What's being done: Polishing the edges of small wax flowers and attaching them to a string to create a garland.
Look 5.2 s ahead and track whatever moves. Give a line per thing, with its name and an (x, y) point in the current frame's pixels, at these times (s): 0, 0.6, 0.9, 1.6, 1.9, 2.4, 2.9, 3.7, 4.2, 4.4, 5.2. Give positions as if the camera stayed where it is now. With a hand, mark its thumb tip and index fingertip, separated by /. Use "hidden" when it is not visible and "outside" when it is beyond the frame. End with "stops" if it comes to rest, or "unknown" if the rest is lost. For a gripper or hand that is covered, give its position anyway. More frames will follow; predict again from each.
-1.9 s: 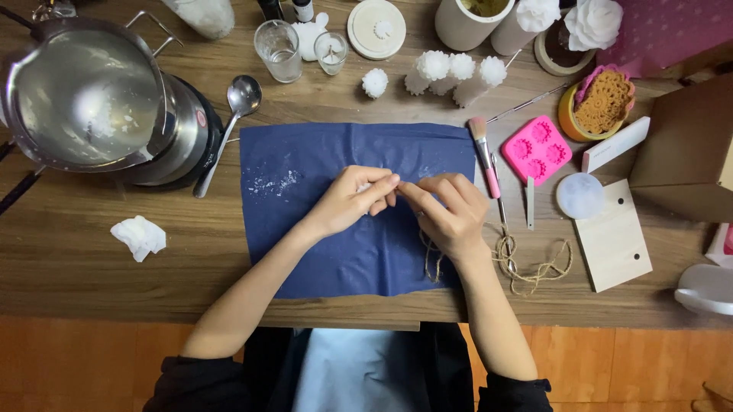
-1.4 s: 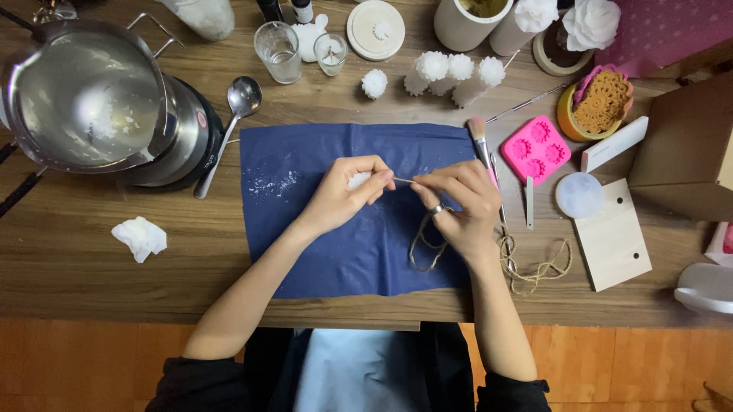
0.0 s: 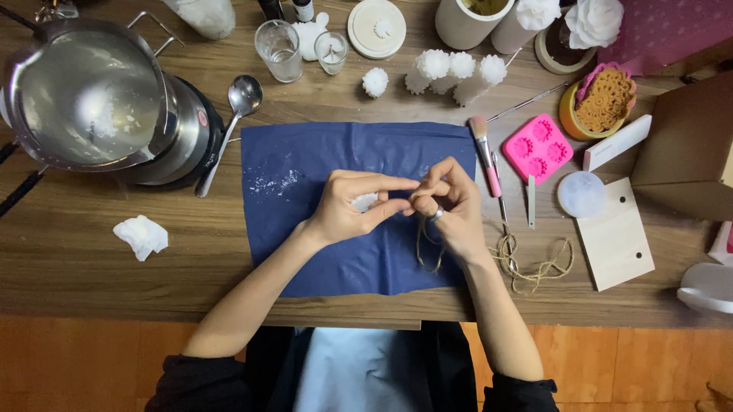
jute twine string: (423, 243) (415, 242) (419, 253) (420, 258) (420, 266) (422, 268) (423, 268) (419, 256) (417, 247) (415, 247) (398, 223)
small white wax flower: (364, 203) (360, 197) (358, 191) (372, 185) (379, 185) (383, 181) (386, 181) (408, 180) (410, 187) (411, 185) (397, 189)
small white wax flower: hidden hidden hidden (365, 200) hidden hidden hidden (365, 186) (368, 188) (356, 188) (361, 192)
left hand: (408, 199)/(414, 183) (407, 197)/(411, 193) (403, 183)/(409, 178) (374, 164)/(394, 153) (376, 169)/(396, 157) (384, 181)/(399, 159) (382, 187)/(403, 162) (393, 177)/(403, 177) (403, 183)/(403, 185) (395, 177)/(396, 177) (400, 183)/(403, 182)
right hand: (412, 199)/(424, 188) (399, 206)/(412, 187) (406, 186)/(408, 182) (405, 186)/(405, 188) (396, 195)/(389, 196) (399, 201)/(392, 198) (402, 201)/(389, 195) (410, 182)/(416, 179) (382, 217)/(417, 147) (395, 195)/(406, 171) (397, 197)/(407, 170)

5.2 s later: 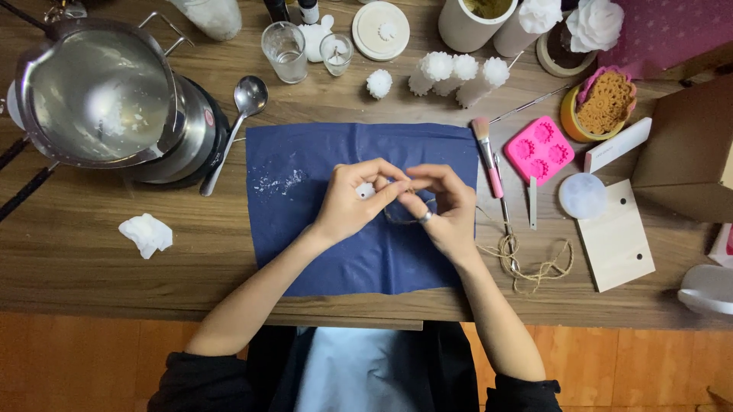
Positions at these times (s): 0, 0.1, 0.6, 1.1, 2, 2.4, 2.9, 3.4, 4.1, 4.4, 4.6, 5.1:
small white wax flower: (364, 191) (364, 188) (396, 172) (404, 175) (408, 168) (411, 169) (411, 170) (409, 169) (401, 164) (408, 170) stops
left hand: (404, 183)/(406, 181) (401, 179)/(405, 178) (394, 188)/(406, 151) (398, 184)/(403, 171) (401, 179)/(400, 167) (400, 179)/(405, 168) (399, 182)/(406, 171) (399, 179)/(404, 170) (393, 172)/(394, 165) (400, 182)/(399, 175) (401, 182)/(400, 175) (409, 182)/(407, 173)
right hand: (400, 196)/(410, 170) (403, 189)/(410, 176) (410, 184)/(414, 178) (422, 170)/(423, 166) (414, 177)/(414, 179) (413, 179)/(414, 184) (412, 181)/(414, 187) (412, 177)/(413, 175) (415, 176)/(416, 178) (414, 173)/(415, 174) (415, 174)/(414, 175) (409, 179)/(415, 174)

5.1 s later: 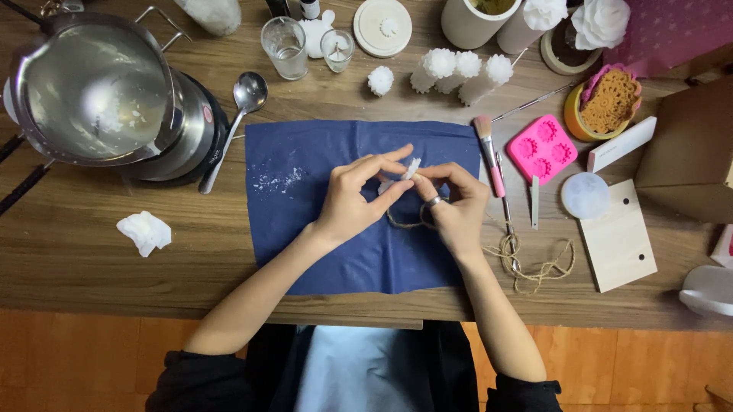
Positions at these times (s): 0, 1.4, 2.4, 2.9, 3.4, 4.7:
jute twine string: (410, 225) (413, 225) (399, 171) (366, 155) (361, 145) (434, 151)
small white wax flower: (411, 169) (412, 172) (415, 183) (401, 181) (415, 182) (447, 149)
left hand: (410, 180)/(409, 171) (402, 168)/(413, 163) (387, 156)/(388, 160) (322, 125)/(329, 130) (289, 104)/(297, 104) (402, 170)/(407, 174)
right hand: (410, 176)/(417, 172) (419, 174)/(424, 173) (399, 189)/(417, 169) (389, 188)/(402, 171) (402, 197)/(413, 172) (405, 181)/(407, 172)

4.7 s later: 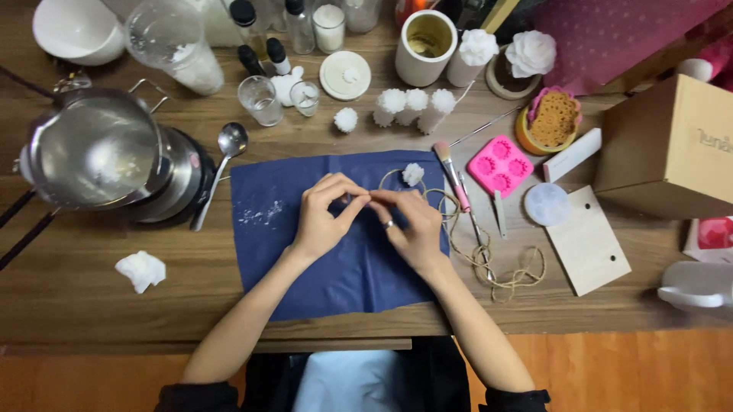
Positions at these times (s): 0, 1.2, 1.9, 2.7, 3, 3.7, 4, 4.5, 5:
jute twine string: (392, 175) (397, 183) (396, 189) (389, 179) (384, 181) (384, 179) (384, 180) (381, 178) (347, 172)
small white wax flower: (345, 118) (350, 121) (357, 162) (378, 197) (379, 197) (378, 197) (372, 199) (374, 200) (401, 180)
left hand: (366, 194)/(370, 197) (356, 130)/(347, 119) (363, 174)/(355, 154) (373, 207)/(379, 186) (375, 208)/(375, 179) (365, 198)/(370, 188) (361, 195)/(367, 189) (353, 188)/(351, 192) (308, 166)/(309, 169)
right hand: (370, 203)/(370, 196) (392, 191)/(392, 192) (416, 181)/(415, 184) (389, 195)/(385, 199) (382, 197)/(382, 199) (381, 199)/(393, 191) (376, 203)/(382, 185) (364, 206)/(371, 194) (395, 186)/(404, 166)

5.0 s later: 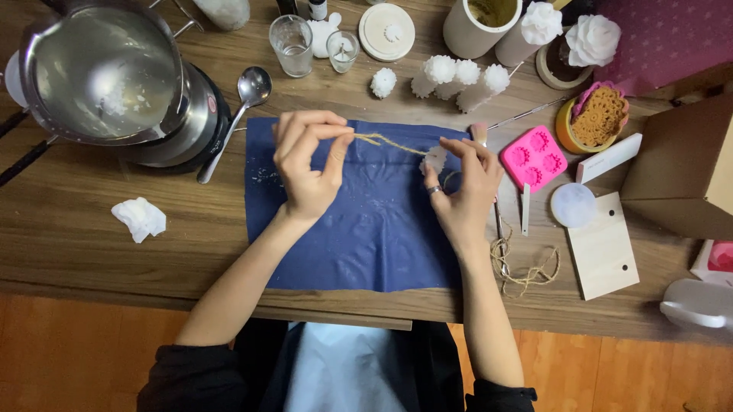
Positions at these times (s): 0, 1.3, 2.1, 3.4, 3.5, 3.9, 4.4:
jute twine string: (392, 143) (462, 162) (431, 168) (457, 163) (457, 163) (407, 178) (460, 161)
small white wax flower: (384, 80) (384, 80) (396, 79) (397, 175) stops
left hand: (351, 130)/(350, 134) (402, 175)/(398, 179) (397, 92)/(394, 72) (399, 188)/(402, 164) (400, 189)/(402, 166) (399, 186)/(400, 163) (400, 187)/(398, 172)
right hand: (428, 165)/(444, 144) (405, 179)/(404, 174) (437, 170)/(436, 170) (412, 177)/(409, 179) (412, 178)/(405, 180) (414, 178)/(416, 175) (410, 178)/(408, 179)

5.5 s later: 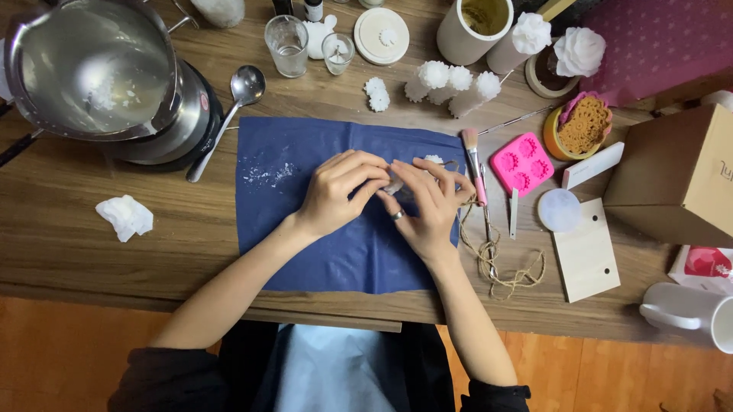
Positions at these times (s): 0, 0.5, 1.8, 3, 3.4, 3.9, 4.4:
jute twine string: (451, 162) (375, 152) (393, 166) (432, 167) (410, 174) (463, 156) (464, 154)
small white wax flower: (393, 184) (413, 168) (444, 162) stops
small white wax flower: (374, 88) (374, 88) (374, 88) (391, 109) (394, 166) (400, 173) (394, 176)
left hand: (385, 174)/(388, 180) (340, 134)/(342, 141) (352, 139)/(351, 150) (395, 123)/(391, 101) (386, 167)/(396, 152) (397, 178)/(402, 160) (389, 177)/(395, 161)
right hand: (385, 187)/(393, 166) (399, 170)/(412, 159) (408, 176)/(442, 157) (438, 167)/(438, 167) (423, 171)/(418, 174) (420, 173)/(409, 177) (411, 173)/(407, 171)

